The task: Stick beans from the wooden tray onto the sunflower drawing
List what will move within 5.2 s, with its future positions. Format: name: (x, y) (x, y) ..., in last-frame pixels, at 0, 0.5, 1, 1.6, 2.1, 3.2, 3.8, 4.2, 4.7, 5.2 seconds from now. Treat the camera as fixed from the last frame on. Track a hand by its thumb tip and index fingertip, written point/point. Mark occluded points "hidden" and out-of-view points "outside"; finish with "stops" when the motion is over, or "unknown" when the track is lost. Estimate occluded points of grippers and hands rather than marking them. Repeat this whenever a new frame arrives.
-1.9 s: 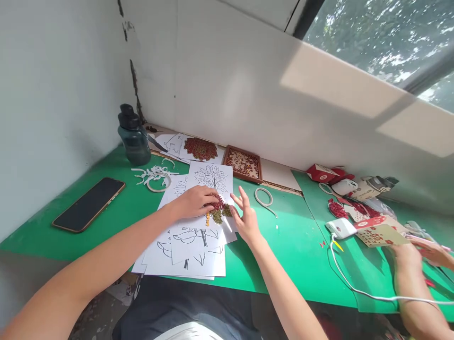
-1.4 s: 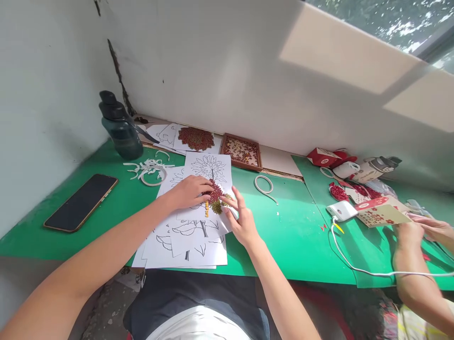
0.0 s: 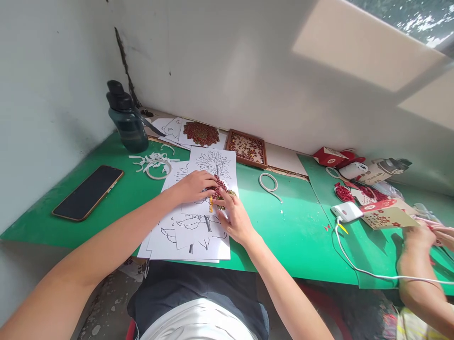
left hand: (214, 190)/(219, 189) (214, 190)/(219, 188) (224, 216)/(235, 197) (220, 206)/(228, 194) (219, 198)/(224, 193) (217, 191)/(220, 184) stops
right hand: (220, 210)/(220, 188) (229, 200)/(230, 179) (256, 153)/(266, 136) (255, 155)/(256, 142) (261, 153)/(265, 139) (258, 151)/(274, 136) (255, 153)/(264, 135) (256, 154)/(254, 141) (253, 155)/(249, 145) (254, 155)/(251, 146)

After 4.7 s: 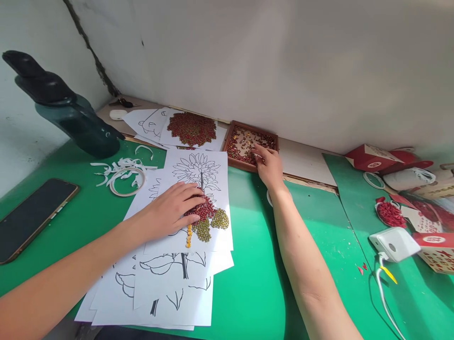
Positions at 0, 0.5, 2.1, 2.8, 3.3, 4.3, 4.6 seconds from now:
small red bean: hidden hidden (265, 158) hidden hidden (204, 211) (203, 212)
left hand: (199, 214)/(207, 202) (199, 214)/(206, 202) (198, 215)/(207, 202) (198, 214)/(207, 202) (199, 211)/(207, 202) (199, 217)/(201, 220) (199, 217)/(201, 221)

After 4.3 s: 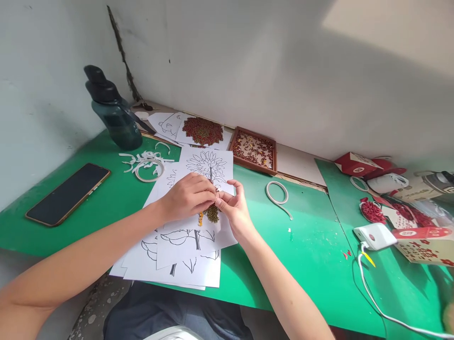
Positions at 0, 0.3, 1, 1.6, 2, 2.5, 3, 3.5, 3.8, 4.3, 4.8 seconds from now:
left hand: (213, 197)/(214, 201) (213, 197)/(215, 200) (207, 205)/(207, 211) (206, 208)/(206, 214) (202, 207)/(206, 214) (204, 208)/(203, 218) (203, 204)/(213, 208) (210, 208)/(213, 210) (211, 208)/(217, 209) (212, 208)/(219, 205) (210, 204)/(214, 206)
right hand: (215, 197)/(228, 184) (215, 196)/(227, 182) (227, 192)/(240, 178) (228, 191)/(242, 177) (228, 190)/(242, 177) (227, 190)/(241, 177) (231, 189)/(246, 176) (232, 190)/(246, 173) (232, 190)/(246, 173) (233, 192)/(244, 170) (228, 214)/(221, 181)

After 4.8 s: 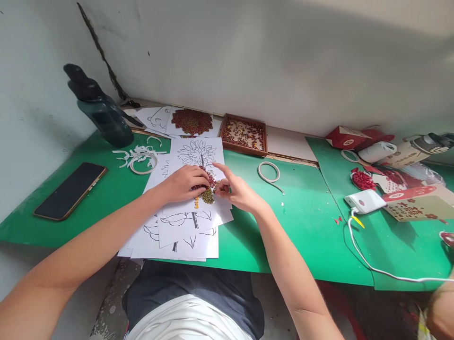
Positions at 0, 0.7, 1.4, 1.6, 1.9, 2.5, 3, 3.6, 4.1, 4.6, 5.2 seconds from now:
small red bean: hidden hidden hidden hidden hidden hidden hidden hidden (256, 145) (237, 159) (205, 182)
left hand: (205, 188)/(209, 189) (202, 179)/(206, 183) (201, 180)/(204, 183) (201, 180)/(203, 184) (201, 180)/(203, 184) (202, 181)/(204, 183) (205, 193)/(208, 188) (206, 189)/(210, 187) (205, 187)/(210, 188) (197, 176)/(201, 177) (196, 186)/(198, 195)
right hand: (221, 194)/(212, 165) (209, 194)/(200, 166) (208, 197)/(197, 172) (209, 197)/(197, 171) (208, 195)/(197, 170) (207, 197)/(195, 175) (262, 141)/(260, 138) (256, 144)/(253, 145) (255, 143)/(252, 145) unknown

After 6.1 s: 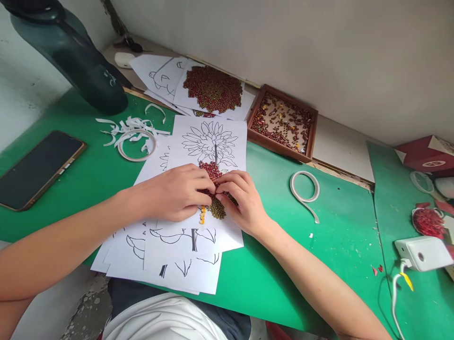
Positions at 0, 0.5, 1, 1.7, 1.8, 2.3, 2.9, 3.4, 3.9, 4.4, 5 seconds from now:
left hand: (199, 199)/(209, 209) (210, 206)/(228, 187) (212, 202)/(227, 181) (212, 200)/(224, 171) (212, 200)/(224, 172) (208, 180)/(216, 177) (203, 179)/(214, 182) (203, 182)/(214, 187) (208, 186)/(214, 186) stops
right hand: (221, 192)/(216, 195) (236, 180)/(235, 181) (235, 180)/(235, 181) (236, 180)/(239, 173) (236, 181)/(240, 170) (234, 183)/(242, 165) (234, 182)/(242, 165) (232, 185)/(235, 169) (217, 200)/(203, 193) (214, 203)/(201, 195) (218, 206)/(205, 211)

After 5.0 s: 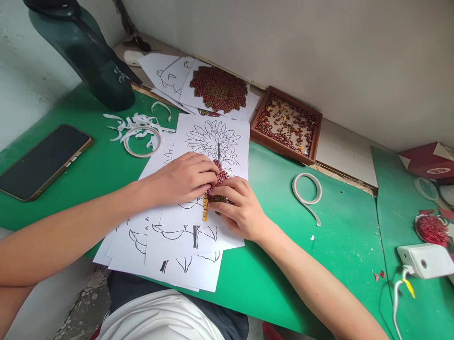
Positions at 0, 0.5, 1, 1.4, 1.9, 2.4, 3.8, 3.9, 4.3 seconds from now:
left hand: (211, 182)/(218, 184) (211, 183)/(217, 184) (211, 183)/(217, 183) (212, 183)/(218, 183) (211, 183)/(218, 184) (211, 184)/(218, 184) (220, 264)/(246, 218) (219, 274)/(246, 219) (220, 236)/(241, 191)
right hand: (221, 205)/(207, 209) (221, 201)/(208, 206) (222, 201)/(209, 207) (222, 199)/(210, 206) (224, 200)/(211, 207) (228, 198)/(210, 200) (279, 162)/(291, 137) (300, 145)/(328, 116) (300, 135)/(329, 103)

